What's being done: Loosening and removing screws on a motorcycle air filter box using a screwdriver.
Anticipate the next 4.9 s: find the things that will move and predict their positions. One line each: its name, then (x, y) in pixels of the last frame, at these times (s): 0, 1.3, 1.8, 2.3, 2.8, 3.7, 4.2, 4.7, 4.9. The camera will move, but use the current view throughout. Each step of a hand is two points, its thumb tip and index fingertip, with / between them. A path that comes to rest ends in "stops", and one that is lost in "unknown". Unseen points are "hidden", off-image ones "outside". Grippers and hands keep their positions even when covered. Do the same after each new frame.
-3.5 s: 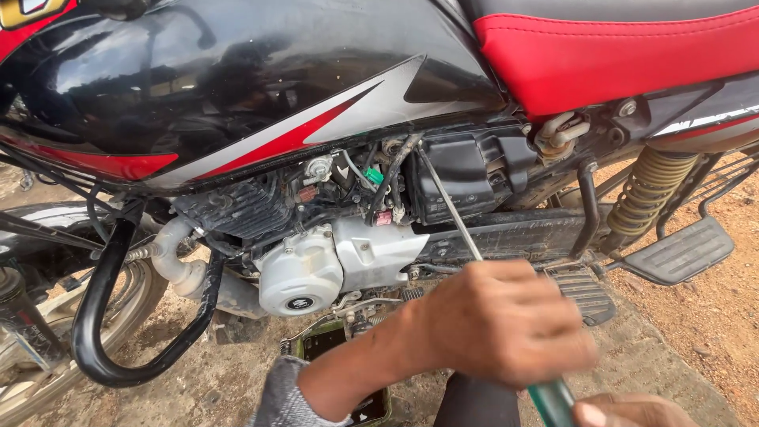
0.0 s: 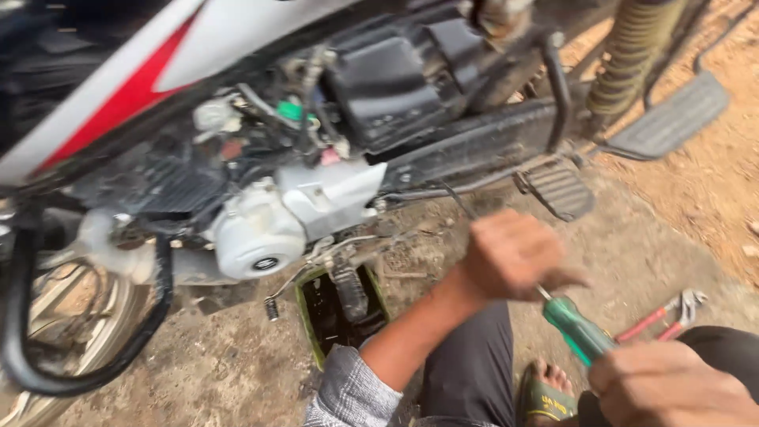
long green-handled screwdriver: (557, 308) (528, 255) (528, 256) (521, 274) (521, 257) (516, 274) (527, 270) (531, 272) (528, 277)
left hand: (597, 282)/(538, 262) (553, 224)/(511, 205) (548, 224)/(513, 202) (543, 220)/(510, 211) (507, 282)/(530, 249) (519, 282)/(531, 268) (530, 286)/(538, 266) (539, 282)/(530, 273) (539, 282)/(528, 258)
right hand: outside (541, 315)/(544, 299) (540, 296)/(544, 292) (536, 339)/(544, 283) (568, 293)/(526, 301) (566, 354)/(575, 318) (548, 329)/(550, 307) (542, 338)/(569, 296) (552, 320)/(556, 297)

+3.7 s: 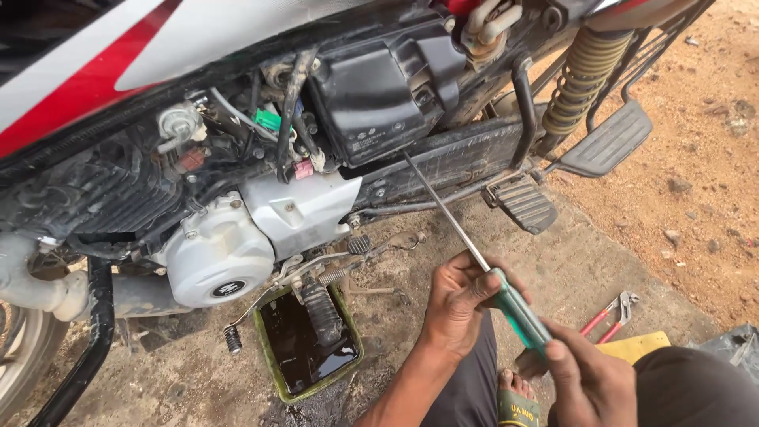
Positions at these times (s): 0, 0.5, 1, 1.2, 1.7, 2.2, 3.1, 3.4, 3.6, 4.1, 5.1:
long green-handled screwdriver: (489, 272) (499, 267) (502, 269) (497, 274) (487, 272) (493, 271) (483, 280) (505, 266) (499, 273) (500, 268) (492, 292)
left hand: (494, 279)/(503, 264) (505, 281)/(509, 261) (511, 277)/(500, 269) (511, 278)/(497, 255) (507, 277)/(503, 269) (503, 280)/(518, 261) (488, 283)/(495, 281) (504, 276)/(516, 265) (497, 290)/(526, 273) (508, 284)/(523, 280) (431, 214)/(438, 202)
right hand: (541, 346)/(547, 310) (522, 323)/(519, 302) (516, 333)/(538, 289) (522, 314)/(523, 292) (516, 333)/(539, 304) (529, 298)/(501, 302) (526, 313)/(498, 328) (527, 321)/(546, 291) (525, 328)/(551, 313) (526, 315)/(530, 296) (526, 327)/(510, 330)

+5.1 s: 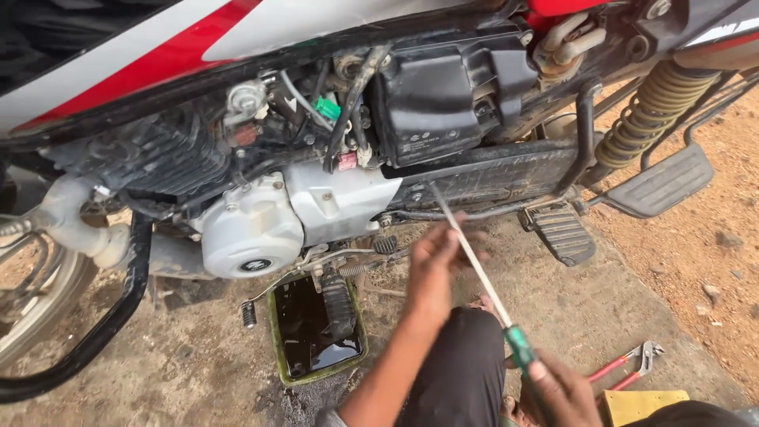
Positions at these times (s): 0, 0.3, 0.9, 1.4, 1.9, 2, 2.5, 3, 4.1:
long green-handled screwdriver: (506, 323) (478, 306) (476, 311) (487, 286) (491, 302) (490, 303) (475, 304) (462, 310) (464, 315)
left hand: (461, 233)/(470, 221) (419, 194)/(428, 181) (413, 199)/(423, 184) (406, 196)/(411, 179) (411, 189)/(415, 182) (414, 188)/(415, 178) (402, 185)/(407, 179) (472, 332)/(483, 321) (471, 351)/(489, 304)
right hand: (536, 365)/(517, 364) (496, 349)/(497, 336) (495, 360)/(504, 335) (501, 333)/(512, 310) (511, 352)/(525, 327) (509, 352)/(521, 326) (489, 350)/(504, 320) (511, 347)/(470, 356) (521, 409)/(502, 410)

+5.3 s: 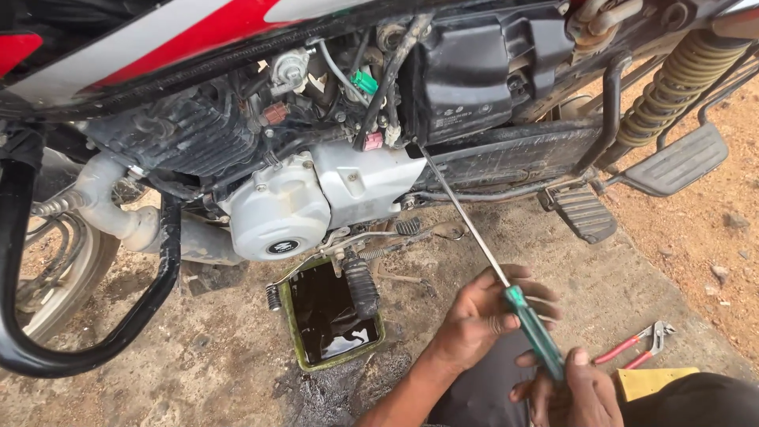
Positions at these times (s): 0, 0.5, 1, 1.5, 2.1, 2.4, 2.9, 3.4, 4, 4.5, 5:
long green-handled screwdriver: (508, 286) (496, 288) (479, 294) (490, 306) (476, 290) (475, 288) (472, 294) (487, 319) (500, 284) (471, 305) (496, 303)
left hand: (517, 321)/(528, 273) (516, 325)/(521, 281) (496, 295)/(498, 292) (477, 270)/(504, 282) (478, 287)/(494, 302) (482, 272)/(489, 320) (511, 344)/(504, 323) (512, 355)/(500, 352) (527, 352)/(544, 346) (504, 369)/(507, 353) (532, 344)/(529, 331)
right hand: (586, 364)/(532, 360) (559, 361)/(536, 344) (485, 348)/(504, 306) (501, 348)/(499, 313) (494, 334)/(522, 311) (537, 339)/(543, 311) (495, 365)/(512, 344) (524, 378)/(527, 376) (594, 368)/(597, 343) (486, 378)/(489, 346) (568, 377)/(555, 355)

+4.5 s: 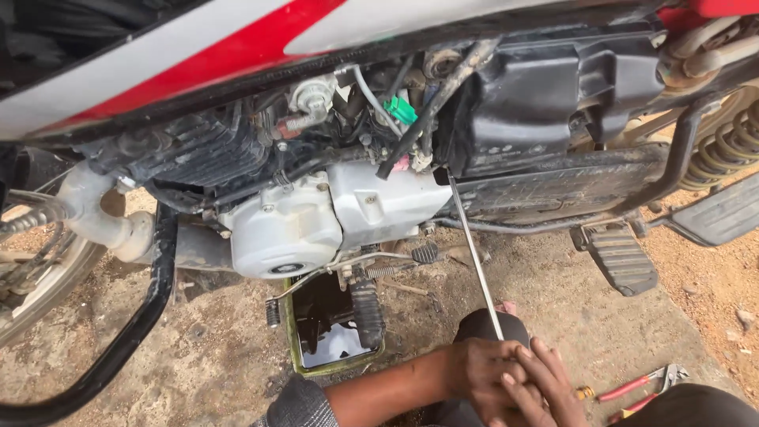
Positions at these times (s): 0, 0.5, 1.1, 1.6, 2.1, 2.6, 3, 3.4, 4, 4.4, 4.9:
long green-handled screwdriver: (498, 332) (524, 330) (546, 365) (741, 406) (718, 352) (709, 341) (708, 345) (706, 337) (697, 334) (696, 341) (687, 339)
left hand: (535, 414)/(540, 397) (571, 392)/(568, 376) (583, 367)/(551, 336) (710, 389)/(712, 359) (697, 339)/(707, 311) (686, 328)/(699, 299) (683, 301)/(690, 290) (678, 281)/(706, 287) (722, 370)/(737, 329) (640, 236)/(655, 200) (612, 180)/(614, 153)
right hand: (507, 411)/(513, 377) (597, 418)/(582, 390) outside/(570, 392) outside (732, 418)/outside (723, 405)/outside (735, 410)/(755, 399) (726, 393)/outside (722, 393)/(707, 363) (701, 402)/(730, 368) (694, 399)/(716, 371)

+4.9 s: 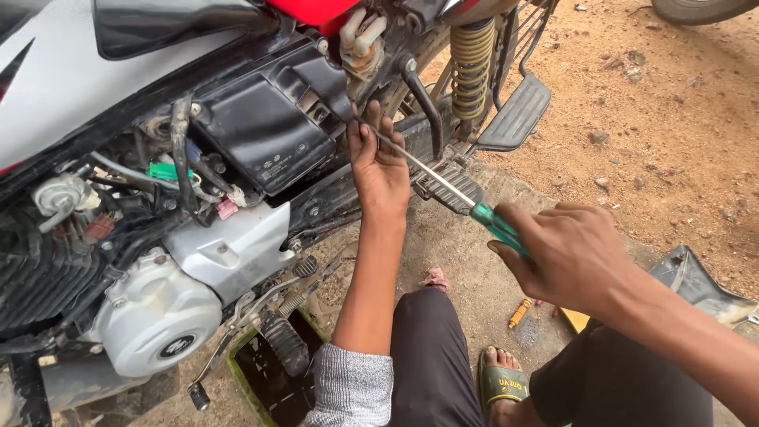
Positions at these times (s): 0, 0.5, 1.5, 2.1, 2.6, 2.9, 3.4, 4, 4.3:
long green-handled screwdriver: (473, 206) (490, 196) (485, 202) (481, 200) (482, 209) (488, 191) (479, 208) (477, 208) (470, 218)
left hand: (366, 130)/(357, 110) (492, 211)/(487, 173) (502, 221)/(486, 178) (496, 218)/(485, 177) (489, 207)/(474, 187) (427, 162)/(404, 131) (373, 138)/(349, 120) stops
right hand: (490, 245)/(499, 216) (549, 244)/(551, 206) (543, 251)/(531, 249) (524, 244)/(521, 222) (514, 258)/(515, 213) (535, 215)/(506, 224) (517, 226)/(495, 229) (521, 250)/(502, 250) (492, 272)/(499, 225)

